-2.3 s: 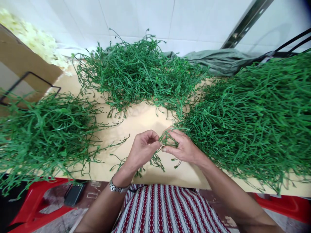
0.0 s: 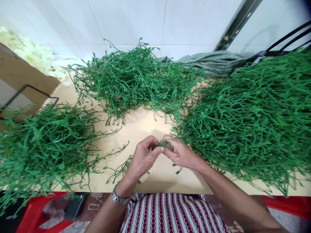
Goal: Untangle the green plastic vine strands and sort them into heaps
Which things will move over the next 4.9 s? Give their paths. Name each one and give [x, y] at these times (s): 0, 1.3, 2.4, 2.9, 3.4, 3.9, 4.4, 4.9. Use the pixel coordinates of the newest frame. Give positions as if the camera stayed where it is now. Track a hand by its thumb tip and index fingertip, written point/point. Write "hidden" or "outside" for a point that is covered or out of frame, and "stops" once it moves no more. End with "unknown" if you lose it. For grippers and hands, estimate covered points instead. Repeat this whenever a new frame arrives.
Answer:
green plastic vine strand: [165, 145] [162, 143] [159, 147] [175, 170] [184, 194] [219, 171] [175, 149] [170, 152]
left hand: [161, 148]/[159, 149] [156, 143]/[153, 151] [157, 144]/[155, 150] [164, 165]/[163, 175] [161, 188]/[164, 201] [164, 165]/[163, 173] [175, 149]/[176, 152] [169, 145]/[167, 150]
right hand: [162, 149]/[162, 149] [165, 132]/[161, 137] [157, 147]/[144, 136] [180, 166]/[173, 167] [204, 190]/[195, 195] [223, 170]/[220, 179] [173, 150]/[166, 148] [167, 152]/[165, 158]

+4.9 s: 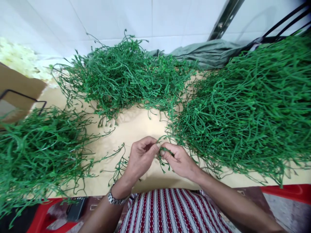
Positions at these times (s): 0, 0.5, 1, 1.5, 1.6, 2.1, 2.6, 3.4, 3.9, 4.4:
green plastic vine strand: [164, 151] [158, 153] [169, 148] [161, 143] [161, 143] [155, 157] [171, 143] hidden hidden hidden
branched green plastic vine strand: [120, 168] [131, 157] [140, 146] [140, 151] [140, 151] [139, 147] [136, 149] [143, 148] [145, 156] [153, 160]
left hand: [162, 144]/[160, 150] [155, 140]/[151, 143] [142, 127]/[138, 133] [156, 134]/[155, 140] [155, 134]/[154, 139] [143, 125]/[140, 130] [143, 124]/[141, 130] [149, 127]/[147, 131] [148, 128]/[149, 128] [144, 123]/[147, 121]
right hand: [161, 152]/[159, 158] [157, 150]/[157, 158] [170, 149]/[164, 155] [152, 145]/[153, 146] [152, 146]/[154, 149] [155, 157]/[155, 164] [161, 144]/[164, 141] [278, 82]/[292, 47] [153, 148]/[150, 151] [160, 136]/[154, 141]

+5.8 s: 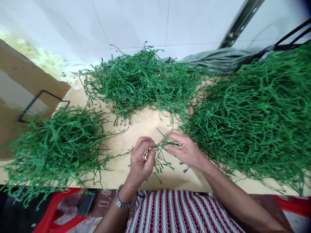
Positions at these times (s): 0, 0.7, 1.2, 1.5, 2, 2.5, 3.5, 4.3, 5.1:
branched green plastic vine strand: [159, 148] [163, 146] [163, 148] [163, 149] [164, 148] [165, 144] [154, 145] [155, 147] [154, 149]
small green plastic vine strand: hidden hidden hidden hidden hidden hidden [173, 138] [163, 154] [161, 154]
left hand: [154, 149]/[158, 148] [156, 149]/[159, 152] [158, 150]/[159, 154] [159, 148]/[160, 152] [158, 151]/[158, 156] [161, 148]/[161, 154] [154, 140]/[152, 144] [156, 139]/[155, 142] [155, 137]/[153, 139]
right hand: [165, 145]/[163, 145] [164, 146]/[158, 145] [162, 149]/[159, 147] [161, 150]/[159, 148] [167, 146]/[166, 150] [166, 142]/[162, 144] [166, 133]/[167, 140] [156, 150]/[154, 140] [158, 147]/[157, 150]

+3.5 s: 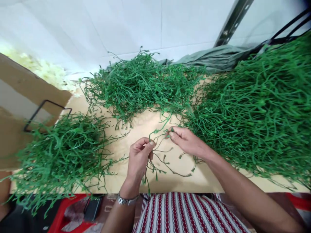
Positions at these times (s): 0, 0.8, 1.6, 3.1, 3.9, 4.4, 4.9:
branched green plastic vine strand: [155, 148] [157, 149] [157, 151] [136, 149] [146, 147] [153, 145] [154, 146]
small green plastic vine strand: [175, 139] [166, 155] [164, 156] [176, 163] outside hidden hidden
left hand: [156, 142]/[154, 146] [158, 141]/[157, 144] [156, 139]/[154, 141] [140, 132]/[135, 135] unknown
right hand: [167, 134]/[169, 141] [158, 153]/[156, 142] [160, 149]/[159, 152] [180, 159]/[181, 163] outside outside unknown

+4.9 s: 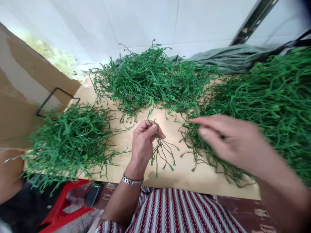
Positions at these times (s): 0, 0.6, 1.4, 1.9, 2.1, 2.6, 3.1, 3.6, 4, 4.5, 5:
branched green plastic vine strand: [158, 141] [157, 138] [150, 141] [153, 143] [156, 149] [157, 159] [160, 154] [161, 154] [164, 156] [157, 151] [157, 157]
left hand: [158, 126]/[155, 127] [134, 137]/[135, 134] [144, 152]/[148, 147] [151, 149]/[152, 151] [153, 151]/[153, 155] [153, 155]/[154, 155] [159, 156]/[162, 159] [159, 157]/[164, 157] [149, 166]/[156, 171] [158, 152]/[160, 151] [156, 143]/[153, 145]

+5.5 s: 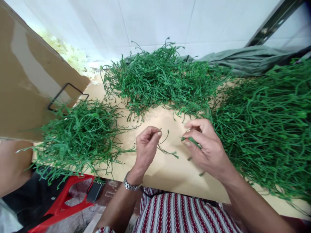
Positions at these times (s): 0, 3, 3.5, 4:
left hand: [161, 133]/[159, 136] [108, 155]/[110, 142] [131, 140]/[135, 133] [153, 152]/[159, 151]

